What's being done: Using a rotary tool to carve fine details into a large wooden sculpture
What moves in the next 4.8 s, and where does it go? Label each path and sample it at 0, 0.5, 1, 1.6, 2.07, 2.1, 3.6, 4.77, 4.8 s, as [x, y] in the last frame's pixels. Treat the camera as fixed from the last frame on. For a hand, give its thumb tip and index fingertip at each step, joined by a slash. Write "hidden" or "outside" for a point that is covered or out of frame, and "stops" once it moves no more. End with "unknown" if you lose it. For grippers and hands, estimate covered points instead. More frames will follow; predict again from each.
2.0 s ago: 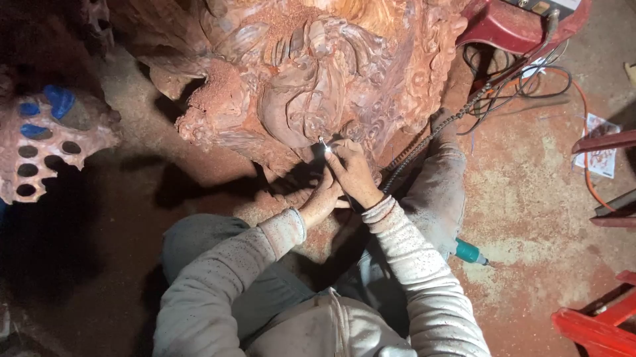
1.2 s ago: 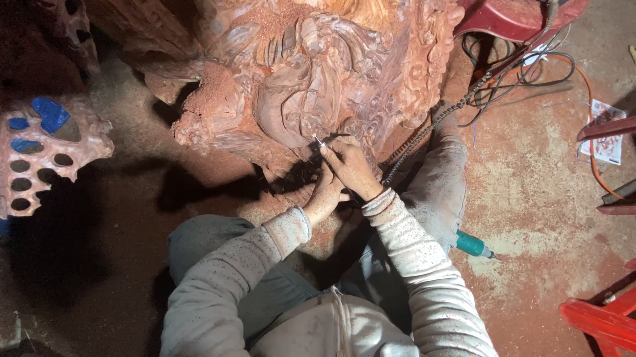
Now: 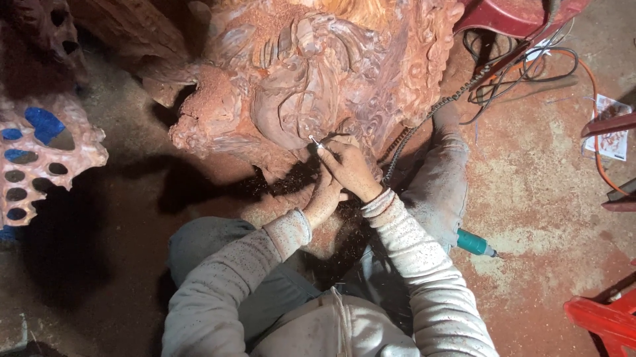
black corded rotary carving handpiece: [335, 172] [337, 173] [340, 174] [340, 175] [334, 185] [333, 186] [315, 181] stops
left hand: [332, 167]/[336, 154] [329, 172]/[341, 159] [342, 170]/[346, 162] [342, 171]/[345, 162] [338, 176]/[334, 165] [337, 178]/[334, 166] [316, 175]/[318, 174] [320, 174]/[322, 179] [320, 174]/[322, 178]
right hand: [317, 149]/[326, 158] [320, 149]/[326, 154] [323, 151]/[332, 157] [324, 151]/[331, 157] [322, 160]/[332, 167] [322, 161]/[331, 169] [306, 155]/[313, 167] [317, 152]/[322, 169] [318, 152]/[322, 170]

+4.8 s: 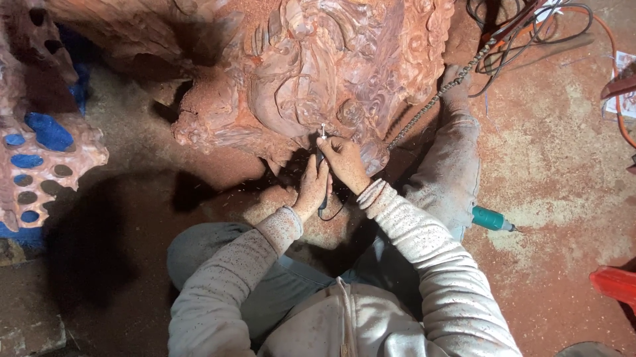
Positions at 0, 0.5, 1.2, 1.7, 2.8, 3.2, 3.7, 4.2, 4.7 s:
black corded rotary carving handpiece: [321, 164] [316, 159] [313, 159] [311, 159] [312, 158] [310, 159] [309, 161] [332, 162] [337, 160]
left hand: [324, 160]/[326, 165] [321, 156]/[321, 165] [318, 157]/[317, 165] [318, 157]/[316, 164] [320, 156]/[314, 162] [319, 156]/[314, 163] [313, 157]/[311, 165] [340, 157]/[328, 142] [349, 148]/[340, 138]
right hand: [318, 138]/[325, 155] [321, 135]/[323, 152] [318, 135]/[318, 152] [317, 135]/[317, 151] [318, 135]/[318, 152] [317, 135]/[317, 153] [313, 138]/[315, 155] [319, 143]/[330, 148] [324, 140]/[333, 139]

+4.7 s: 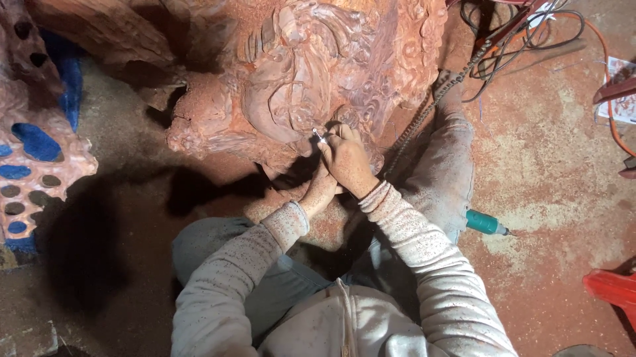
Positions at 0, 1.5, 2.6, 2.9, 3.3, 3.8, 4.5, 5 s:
black corded rotary carving handpiece: [332, 166] [335, 164] [334, 167] [336, 167] [336, 169] [331, 167] [302, 167] [295, 164]
left hand: [344, 154]/[335, 144] [347, 155]/[342, 148] [341, 160]/[340, 155] [342, 154]/[338, 149] [340, 157]/[339, 156] [334, 156]/[329, 146] [305, 163]/[308, 157] [296, 162]/[295, 154]
right hand: [319, 146]/[328, 144] [317, 144]/[327, 144] [319, 146]/[328, 145] [317, 144]/[327, 144] [319, 142]/[329, 145] [314, 143]/[324, 145] [297, 147]/[311, 161] [292, 144]/[298, 156]

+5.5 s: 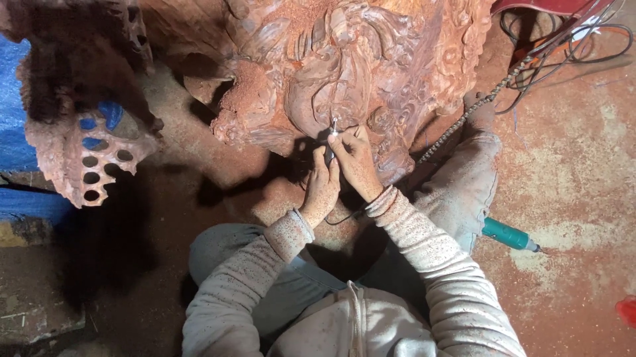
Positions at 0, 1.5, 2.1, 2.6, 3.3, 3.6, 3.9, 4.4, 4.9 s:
black corded rotary carving handpiece: [329, 156] [327, 152] [328, 155] [333, 159] [354, 163] [356, 164] [357, 164] [362, 168] [363, 169]
left hand: [333, 157]/[330, 147] [331, 154]/[332, 146] [333, 156]/[335, 152] [337, 161]/[338, 152] [353, 152]/[350, 146] [355, 155]/[351, 147] [355, 153]/[352, 145] [359, 155]/[357, 149] [362, 156]/[360, 149]
right hand: [331, 137]/[332, 147] [326, 133]/[327, 142] [326, 135]/[329, 146] [328, 137]/[332, 148] [337, 141]/[347, 144] [338, 142]/[347, 148] [337, 142]/[348, 148] [343, 145]/[350, 149] [344, 146]/[351, 149]

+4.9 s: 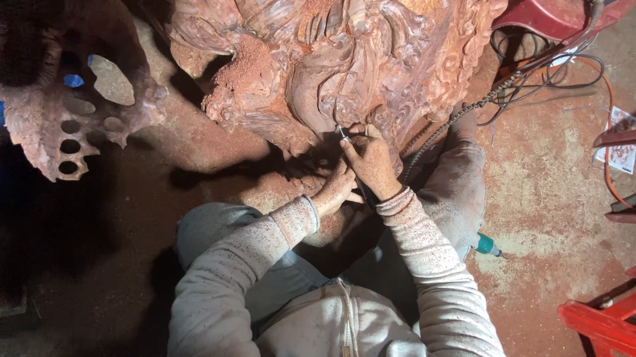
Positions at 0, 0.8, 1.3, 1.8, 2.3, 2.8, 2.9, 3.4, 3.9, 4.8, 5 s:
black corded rotary carving handpiece: [357, 169] [339, 177] [333, 159] [332, 158] [328, 155] [326, 155] [325, 155] [324, 155] [322, 154] [328, 156] [328, 155]
left hand: [357, 155]/[354, 148] [347, 166]/[345, 164] [340, 162]/[336, 159] [340, 161]/[333, 152] [336, 160]/[329, 147] [332, 160]/[324, 145] [332, 159]/[324, 145] [330, 160]/[321, 144] [328, 160]/[320, 143] [333, 162]/[327, 146] [333, 163]/[328, 147]
right hand: [341, 143]/[347, 147] [345, 146]/[347, 162] [341, 140]/[339, 154] [339, 135]/[334, 146] [336, 137]/[333, 149] stops

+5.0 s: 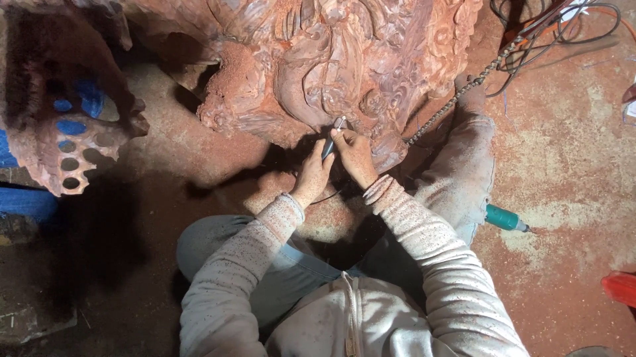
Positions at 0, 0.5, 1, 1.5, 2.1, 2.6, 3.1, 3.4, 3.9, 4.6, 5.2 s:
black corded rotary carving handpiece: [328, 148] [332, 147] [336, 148] [334, 146] [334, 146] [335, 146] [334, 147] [336, 147] [336, 146] [333, 147] [341, 148]
left hand: [334, 154]/[328, 140] [338, 152]/[332, 141] [339, 145]/[338, 150] [339, 147]/[338, 152] [341, 148]/[340, 152] [338, 147]/[340, 150] [339, 149]/[339, 149] [341, 147]/[340, 147] [340, 147]/[340, 148] [335, 149]/[337, 147] [343, 148]/[345, 148]
right hand: [332, 128]/[332, 146] [334, 127]/[333, 144] [344, 126]/[339, 143] [340, 125]/[335, 140] [340, 125]/[336, 142] [340, 123]/[336, 141] [338, 123]/[334, 141] [342, 125]/[338, 142] [343, 123]/[338, 141] [337, 124]/[334, 142] [349, 128]/[345, 145]

